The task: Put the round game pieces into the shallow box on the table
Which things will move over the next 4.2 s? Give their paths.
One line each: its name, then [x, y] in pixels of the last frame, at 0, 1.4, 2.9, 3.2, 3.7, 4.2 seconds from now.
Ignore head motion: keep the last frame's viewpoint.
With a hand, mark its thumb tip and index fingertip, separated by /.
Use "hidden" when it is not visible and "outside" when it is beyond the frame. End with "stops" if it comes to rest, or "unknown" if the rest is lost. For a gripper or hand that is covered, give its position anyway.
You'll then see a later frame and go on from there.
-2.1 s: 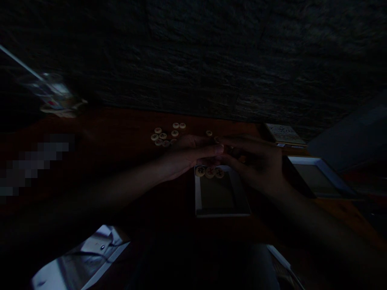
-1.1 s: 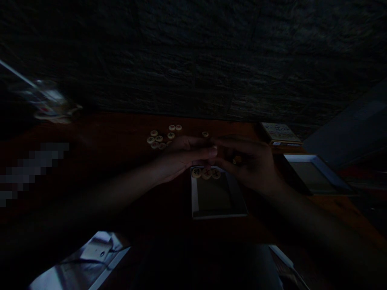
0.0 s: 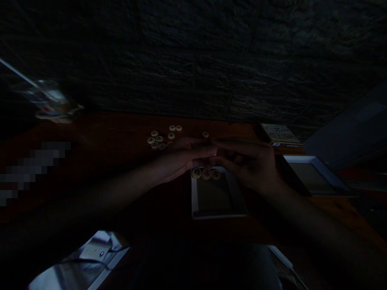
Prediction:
left hand: [218, 150]/[221, 150] [218, 150]/[215, 139] [216, 153]/[219, 139] [217, 147]/[218, 141] [216, 158]/[218, 144] [217, 158]/[221, 145]
right hand: [214, 160]/[210, 144] [216, 152]/[215, 141] [213, 151]/[213, 146] [212, 154]/[213, 147] [213, 150]/[214, 150] [213, 150]/[213, 152]

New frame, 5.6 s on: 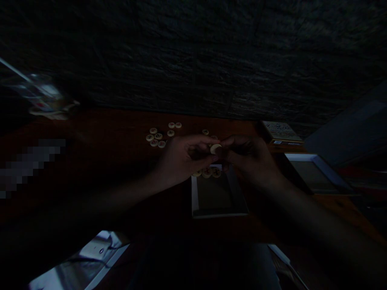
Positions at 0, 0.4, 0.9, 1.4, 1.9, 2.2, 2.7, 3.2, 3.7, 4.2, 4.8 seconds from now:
left hand: [220, 159]/[222, 146] [220, 158]/[222, 143] [216, 149]/[221, 140] [219, 159]/[223, 147] [218, 144]/[218, 138] [216, 145]/[215, 140] [217, 151]/[219, 139] [216, 155]/[220, 143] [213, 153]/[217, 142] [217, 160]/[217, 154] [213, 153]/[218, 152]
right hand: [211, 152]/[216, 153] [213, 149]/[214, 153] [212, 153]/[214, 150] [213, 152]/[216, 156] [212, 153]/[212, 147] [214, 150]/[212, 147] [219, 140]/[215, 143] [215, 152]/[209, 143] [215, 152]/[213, 143] [219, 163]/[213, 156] [228, 175]/[219, 172]

